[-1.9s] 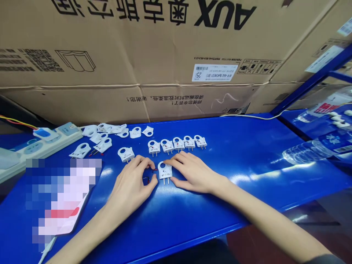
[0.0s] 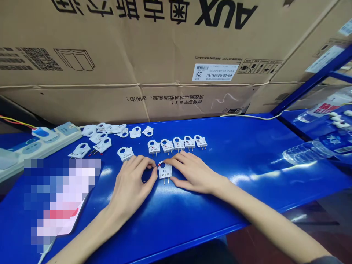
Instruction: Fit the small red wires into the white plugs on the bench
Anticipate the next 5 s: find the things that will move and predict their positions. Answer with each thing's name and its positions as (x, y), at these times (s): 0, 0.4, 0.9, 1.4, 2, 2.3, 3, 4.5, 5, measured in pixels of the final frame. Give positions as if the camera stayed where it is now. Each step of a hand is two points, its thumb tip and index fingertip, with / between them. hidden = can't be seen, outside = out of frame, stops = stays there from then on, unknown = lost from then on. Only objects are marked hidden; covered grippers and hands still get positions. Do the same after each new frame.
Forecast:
white plug with ring top: (164, 171) (165, 172) (165, 171) (165, 172) (165, 172) (165, 172) (165, 170) (141, 154) (140, 149)
left hand: (155, 167)/(155, 170) (158, 171)/(157, 175) (156, 171)/(154, 176) (156, 173)/(155, 175) (158, 172)/(158, 174) (160, 171)/(159, 173) (160, 168)/(162, 170) (141, 158)/(138, 157) (140, 156)/(136, 157)
right hand: (171, 177)/(164, 163) (172, 178)/(163, 165) (172, 176)/(163, 163) (170, 178)/(163, 164) (171, 177)/(165, 167) (170, 178)/(167, 170) (171, 175)/(168, 169) (169, 176)/(164, 166) (168, 176)/(164, 166)

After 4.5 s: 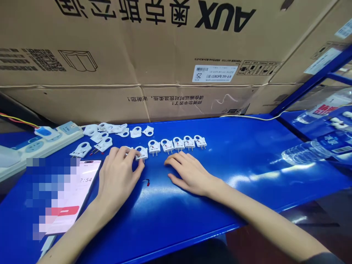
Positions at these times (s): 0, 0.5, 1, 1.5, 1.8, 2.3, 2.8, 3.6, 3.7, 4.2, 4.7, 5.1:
white plug with ring top: (126, 150) (126, 150) (128, 152) (127, 153) (147, 151) (166, 172) (165, 178) (160, 181) stops
small red wire: (148, 183) (148, 183) (148, 183) (148, 183) (148, 183) (148, 182) (148, 182) (158, 178) stops
left hand: (142, 157)/(139, 157) (140, 156)/(136, 157) (135, 155)/(132, 150) (125, 158)/(121, 159) (141, 159)/(139, 156) (160, 178)/(162, 174) (147, 178)/(146, 179) (156, 177)/(157, 179) stops
right hand: (169, 175)/(165, 165) (168, 175)/(164, 165) (168, 174)/(164, 165) (169, 175)/(164, 165) (167, 174)/(165, 144) (171, 178)/(160, 158) (172, 187)/(160, 166) (164, 191)/(157, 171) stops

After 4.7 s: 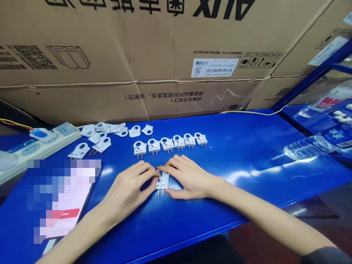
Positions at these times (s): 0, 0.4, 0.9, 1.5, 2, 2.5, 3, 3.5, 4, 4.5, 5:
white plug with ring top: (162, 181) (162, 181) (162, 181) (161, 180) (144, 177) (123, 152) stops
left hand: (156, 178)/(159, 178) (155, 178)/(158, 178) (155, 180)/(158, 181) (155, 182)/(159, 180) (143, 184)/(139, 188) (122, 155)/(119, 160) (137, 189)/(130, 172) (165, 201)/(155, 177) (164, 200)/(155, 176) (163, 200)/(154, 177) (119, 210)/(129, 178)
right hand: (165, 192)/(159, 170) (165, 192)/(159, 169) (165, 192)/(158, 169) (164, 191)/(157, 166) (164, 190)/(156, 164) (177, 213)/(168, 195) (181, 200)/(180, 175) (178, 197)/(179, 171) (177, 195)/(177, 169) (177, 195)/(178, 169) (223, 178)/(199, 159)

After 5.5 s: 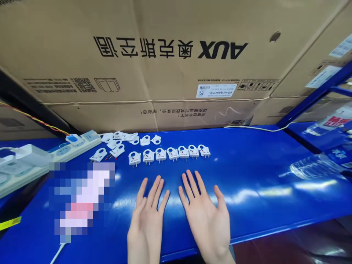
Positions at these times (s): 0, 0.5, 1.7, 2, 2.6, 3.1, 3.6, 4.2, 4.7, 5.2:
white plug with ring top: (204, 150) (204, 150) (203, 150) (205, 153) (179, 170) (174, 176) (176, 173) (201, 145) stops
small red wire: hidden hidden hidden hidden (177, 171) (173, 180) stops
left hand: (142, 193)/(146, 178) (162, 198)/(162, 176) (163, 199)/(162, 176) (169, 211)/(174, 190) (170, 182)/(169, 184) (170, 184)/(170, 184) (170, 183)/(171, 186) (167, 183)/(168, 186) (167, 182)/(169, 184) (167, 182)/(169, 183)
right hand: (216, 183)/(196, 169) (180, 195)/(183, 170) (211, 155)/(207, 151) (211, 157)/(210, 155) (186, 177)/(182, 173) (181, 184)/(178, 181) (183, 183)/(180, 179) (206, 150)/(207, 149) (194, 161)/(194, 146) (194, 161)/(195, 148)

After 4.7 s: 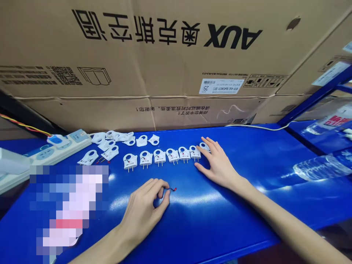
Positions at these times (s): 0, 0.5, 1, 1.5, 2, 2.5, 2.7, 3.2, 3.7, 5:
white plug with ring top: (195, 152) (195, 153) (186, 167) (177, 184) (178, 186) (178, 187) (179, 188) (181, 191) (183, 179) (196, 152)
small red wire: hidden hidden (183, 168) (174, 185) (174, 188) (175, 189) (175, 191) (177, 194) (176, 191) (175, 189)
left hand: (167, 190)/(170, 191) (168, 190)/(170, 190) (169, 190)/(170, 186) (171, 189)/(172, 189) (169, 192)/(172, 195) (171, 193)/(173, 196) (171, 194)/(173, 195) (172, 197)/(174, 199) (172, 197)/(175, 200) (171, 192)/(171, 195)
right hand: (196, 163)/(195, 148) (196, 163)/(197, 150) (190, 178)/(188, 160) (182, 195)/(178, 176) (184, 195)/(180, 175) (182, 194)/(180, 177) (182, 195)/(182, 178) (186, 195)/(182, 182) (190, 183)/(185, 171) (200, 157)/(198, 155)

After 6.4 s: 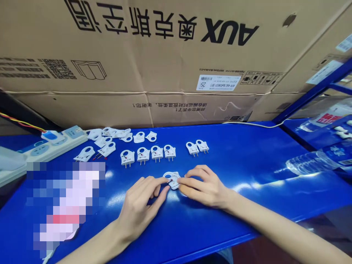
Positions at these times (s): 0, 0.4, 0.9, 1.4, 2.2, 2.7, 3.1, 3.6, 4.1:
white plug with ring top: (173, 180) (171, 183) (183, 153) (180, 149) stops
white plug with ring top: (169, 151) (169, 151) (169, 151) (169, 151) (170, 168) (168, 178) (168, 177) (175, 165) (173, 164)
small red wire: hidden hidden hidden hidden (167, 170) (167, 180) (166, 179) (169, 184) (169, 184)
left hand: (165, 187)/(169, 181) (164, 186)/(168, 185) (165, 186)/(169, 185) (166, 185)/(168, 184) (163, 179)/(163, 173) (165, 183)/(166, 181) (163, 182)/(165, 180) (165, 184)/(167, 183) (166, 184)/(168, 183)
right hand: (183, 187)/(180, 189) (181, 189)/(179, 192) (189, 160)/(186, 159) (186, 163)/(180, 152) (179, 175)/(174, 173) (178, 185)/(176, 190) (178, 183)/(176, 186) (182, 172)/(179, 172) (181, 173)/(175, 169)

